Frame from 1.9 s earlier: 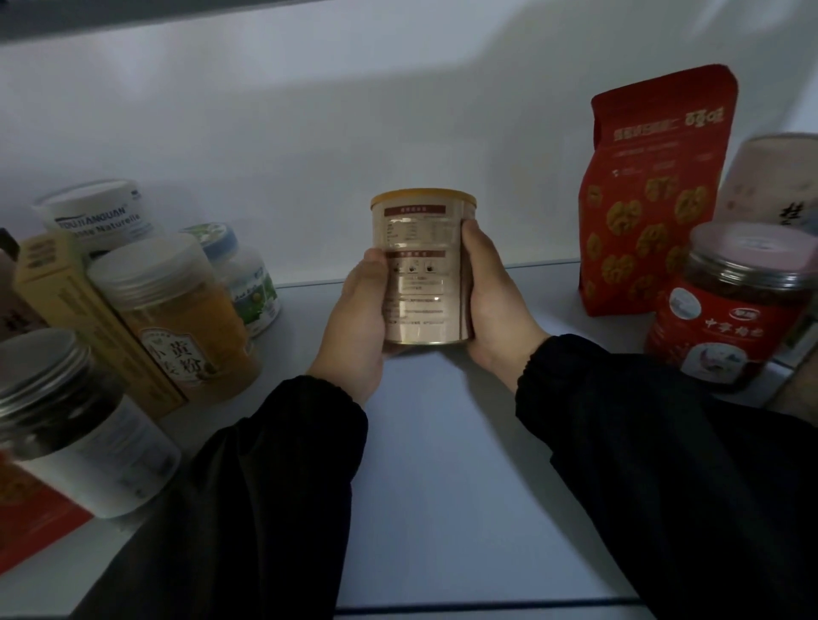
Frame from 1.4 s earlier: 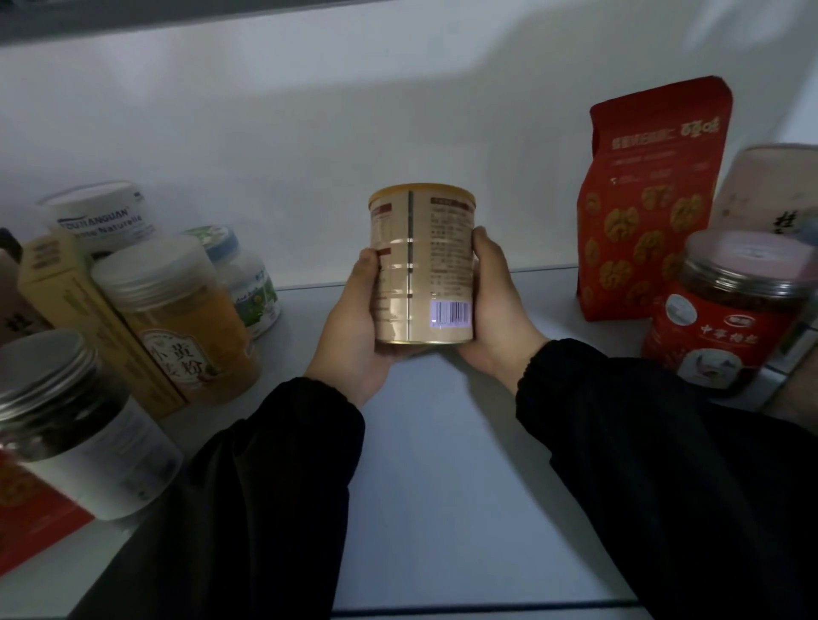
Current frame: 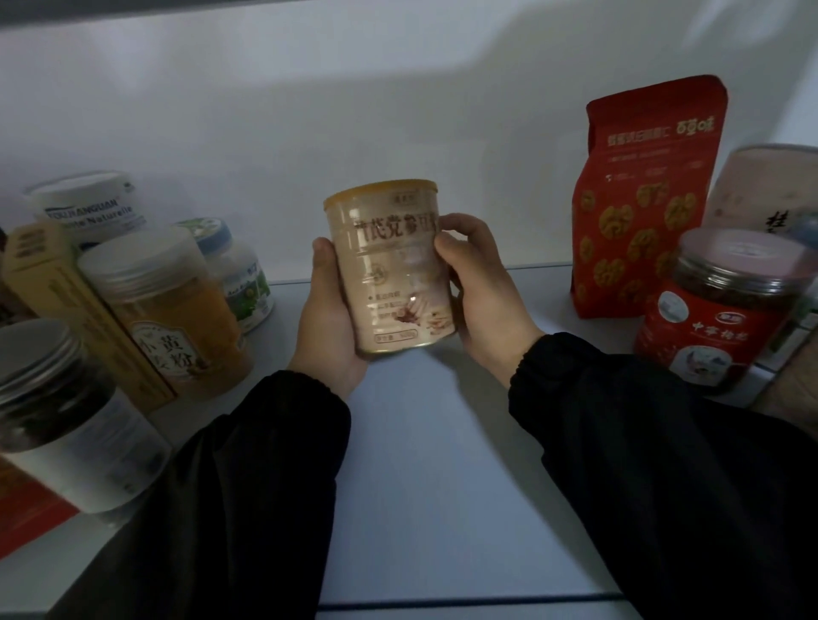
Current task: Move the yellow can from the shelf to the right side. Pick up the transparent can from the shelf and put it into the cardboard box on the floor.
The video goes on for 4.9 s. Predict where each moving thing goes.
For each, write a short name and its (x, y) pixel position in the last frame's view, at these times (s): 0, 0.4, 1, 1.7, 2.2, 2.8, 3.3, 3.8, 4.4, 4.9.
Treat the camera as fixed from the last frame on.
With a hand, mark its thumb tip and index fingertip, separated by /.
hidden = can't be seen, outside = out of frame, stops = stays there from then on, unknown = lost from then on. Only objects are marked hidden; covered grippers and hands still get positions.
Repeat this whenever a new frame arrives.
tan can with yellow lid: (391, 267) (407, 288) (478, 261) (474, 249) (478, 256) stops
slim clear jar of dark berries with silver lid: (72, 422) (72, 422) (72, 422) (72, 422) (72, 422) (143, 390) (376, 285) (378, 288) (367, 291) (367, 292)
left hand: (320, 246)/(394, 241) (339, 251)/(404, 262) (424, 333)/(413, 305) (422, 350)/(399, 312) (275, 474)/(271, 440) (226, 430)/(119, 418) (356, 313)/(355, 287) (340, 307)/(349, 291) (344, 309)/(351, 293) (347, 314)/(367, 296)
right hand: (437, 239)/(432, 230) (389, 299)/(452, 199) (460, 290)/(473, 204) (479, 284)/(487, 190) (335, 441)/(310, 391) (322, 447)/(297, 397) (400, 283)/(385, 245) (408, 280)/(392, 252) (398, 301)/(396, 245) (395, 305)/(383, 258)

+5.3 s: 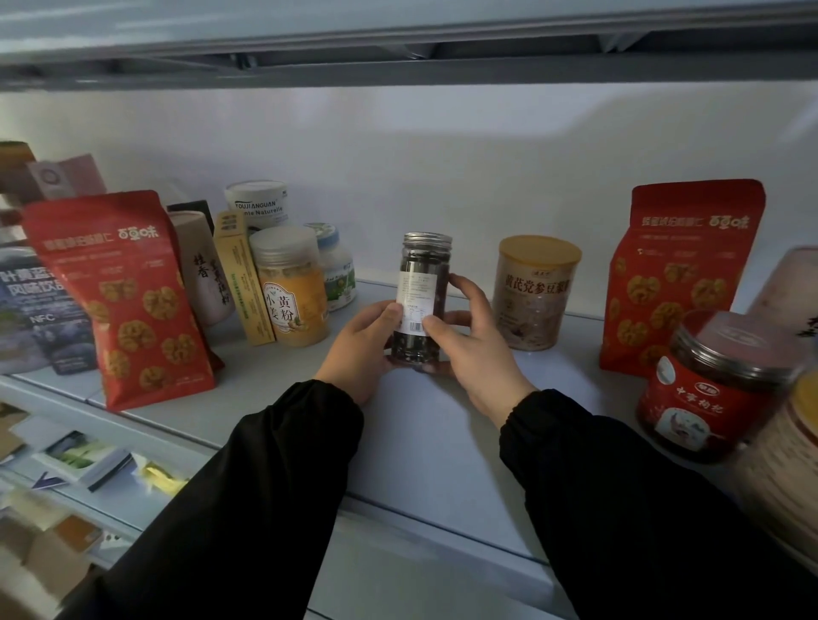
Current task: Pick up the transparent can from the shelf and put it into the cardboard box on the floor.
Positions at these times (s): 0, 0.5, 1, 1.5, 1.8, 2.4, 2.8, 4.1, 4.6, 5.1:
slim clear jar of dark berries with silver lid: (421, 299) (399, 299) (411, 301) (54, 479) outside outside outside outside outside outside
left hand: (395, 307)/(414, 306) (411, 319)/(417, 299) (357, 302)/(352, 293) outside outside outside outside outside outside outside
right hand: (426, 315)/(445, 272) (400, 345)/(417, 290) (442, 307)/(462, 278) (104, 514)/(143, 442) outside outside outside outside outside outside

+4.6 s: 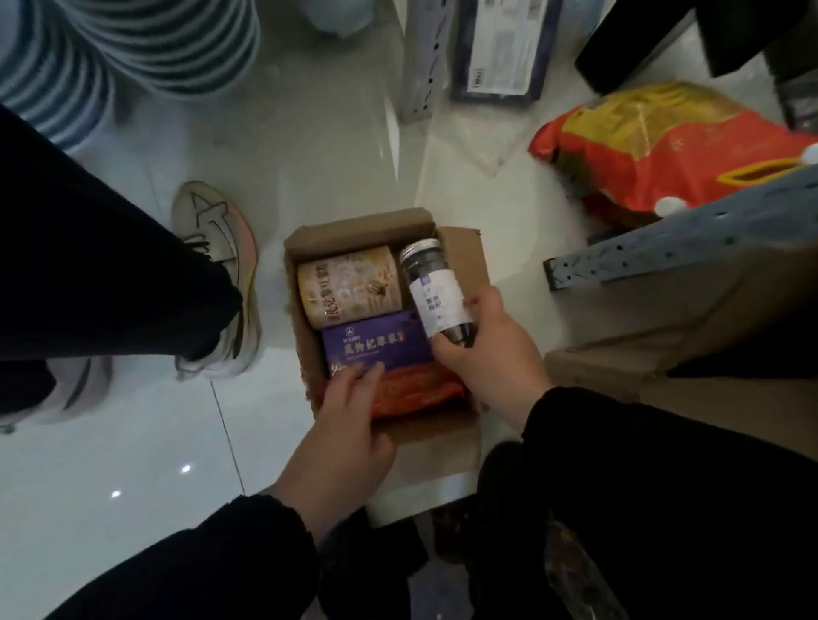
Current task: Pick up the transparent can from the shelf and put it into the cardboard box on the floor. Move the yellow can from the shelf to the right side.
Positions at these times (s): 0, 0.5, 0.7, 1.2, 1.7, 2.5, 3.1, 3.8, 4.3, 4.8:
slim clear jar of dark berries with silver lid: (438, 295) (421, 286) (421, 281) (408, 297) stops
left hand: (383, 432)/(379, 360) (399, 453)/(394, 397) (404, 446)/(399, 371) (393, 436)/(384, 383) (383, 464)/(323, 310) unknown
right hand: (434, 334)/(461, 305) (448, 347)/(442, 324) (449, 365)/(438, 319) (430, 382)/(430, 306) (400, 491)/(431, 309) unknown

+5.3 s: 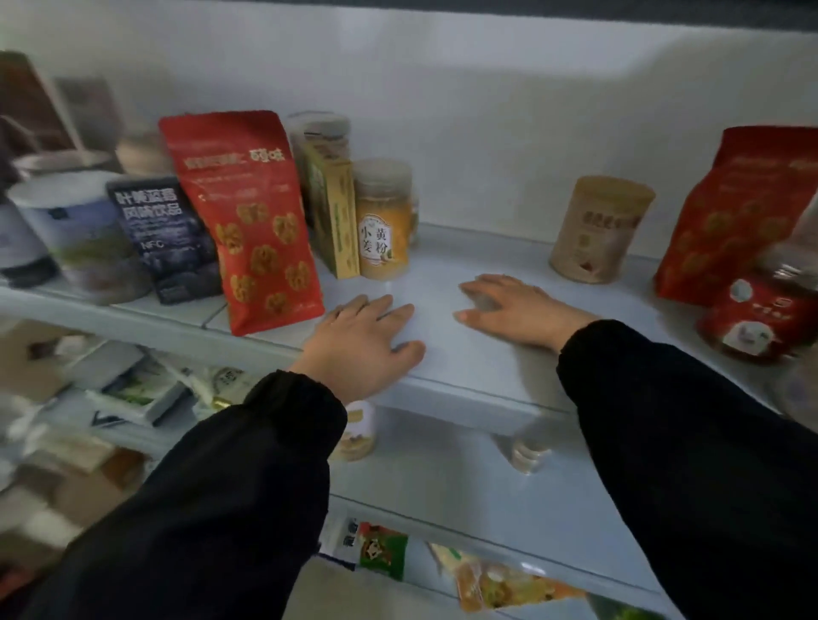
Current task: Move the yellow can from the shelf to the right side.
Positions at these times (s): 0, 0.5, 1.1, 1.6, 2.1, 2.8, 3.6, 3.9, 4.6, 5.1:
clear jar of yellow ginger powder: (382, 219) (384, 216) (478, 246) (475, 223) (484, 227) (481, 226) (468, 221) (470, 226) (462, 226) (486, 238)
left hand: (420, 340)/(410, 300) (420, 340)/(408, 299) (432, 257)/(422, 251) (460, 237)/(459, 237) (465, 230)/(463, 238) (454, 230)/(460, 233) (446, 221)/(469, 226) (459, 223)/(470, 230) (437, 220)/(461, 226) (507, 241)/(496, 234)
right hand: (457, 311)/(464, 283) (369, 257)/(390, 222) (464, 277)/(478, 238) (497, 242)/(484, 212) (509, 239)/(488, 219) (513, 225)/(495, 217) (495, 223)/(494, 203) (493, 229)/(494, 204) (503, 229)/(505, 193) (488, 232)/(496, 211)

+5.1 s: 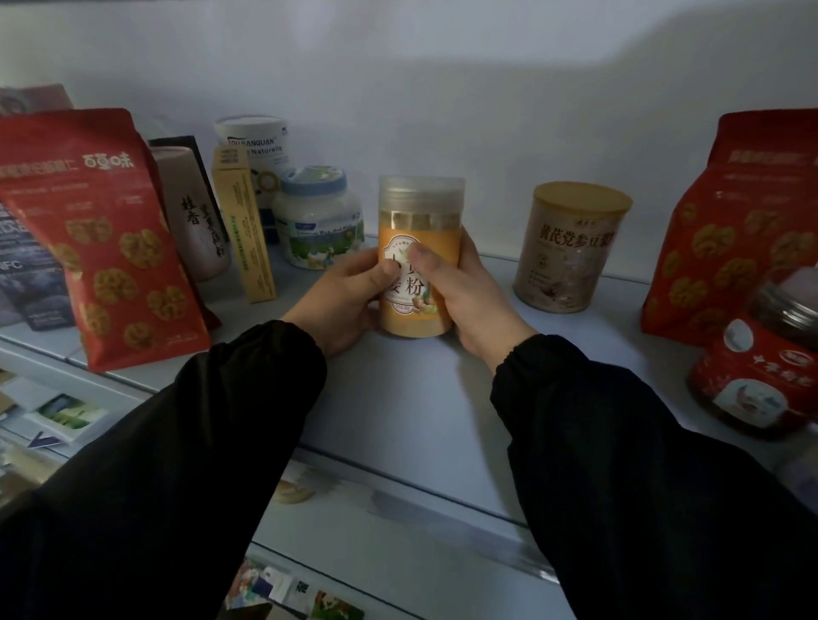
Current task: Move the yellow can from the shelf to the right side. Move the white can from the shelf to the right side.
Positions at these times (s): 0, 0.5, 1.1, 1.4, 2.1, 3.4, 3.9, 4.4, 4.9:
clear jar of yellow ginger powder: (419, 257) (504, 280) (615, 291) (626, 291) stops
white jar with blue lid: (318, 219) (318, 219) (318, 219) (318, 219) (318, 219) (318, 219) (344, 241) (410, 275) (428, 243)
left hand: (413, 264)/(422, 254) (435, 329)/(444, 298) (445, 352)/(463, 321) (445, 352)/(461, 324) (376, 349)/(365, 312) (325, 363)/(325, 309) (328, 357)/(314, 308) (326, 357)/(309, 312) (316, 348)/(313, 306)
right hand: (401, 252)/(421, 225) (459, 308)/(528, 263) (543, 366)/(585, 350) (520, 376)/(568, 325) (416, 382)/(421, 337) (304, 223)/(330, 171) (314, 240)/(344, 194) (386, 314)/(447, 219) (420, 244)/(447, 222)

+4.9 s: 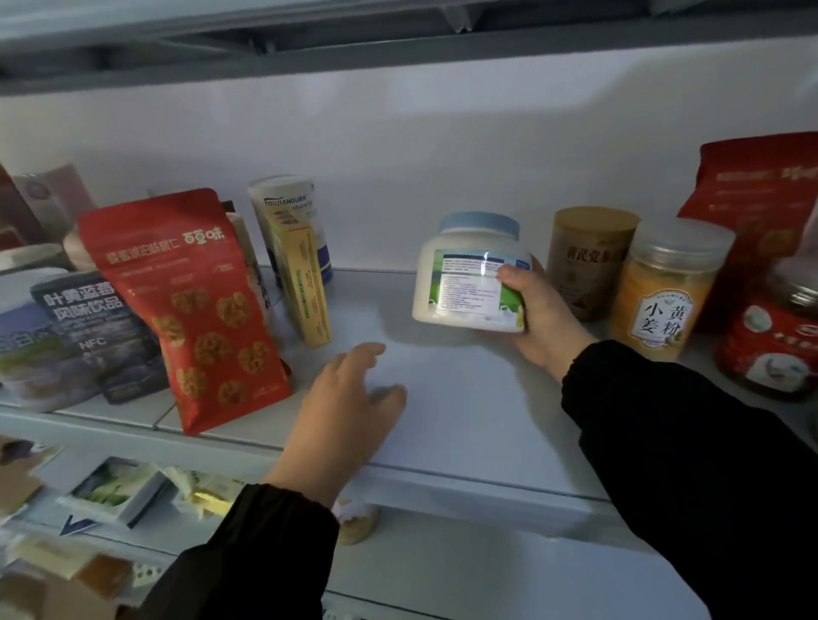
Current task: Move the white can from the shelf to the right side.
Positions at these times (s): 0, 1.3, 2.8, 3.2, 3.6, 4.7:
white jar with blue lid: (472, 274) (452, 268) (443, 268) (439, 270) (439, 270) (465, 281)
left hand: (399, 380)/(384, 342) (407, 258)/(437, 264) (394, 258)/(426, 258) (388, 264)/(426, 264) (387, 265)/(424, 264) (420, 264)/(436, 267)
right hand: (481, 275)/(484, 253) (481, 257)/(470, 247) (488, 246)/(453, 259) (484, 254)/(486, 245) (482, 254)/(487, 245) (513, 240)/(469, 257)

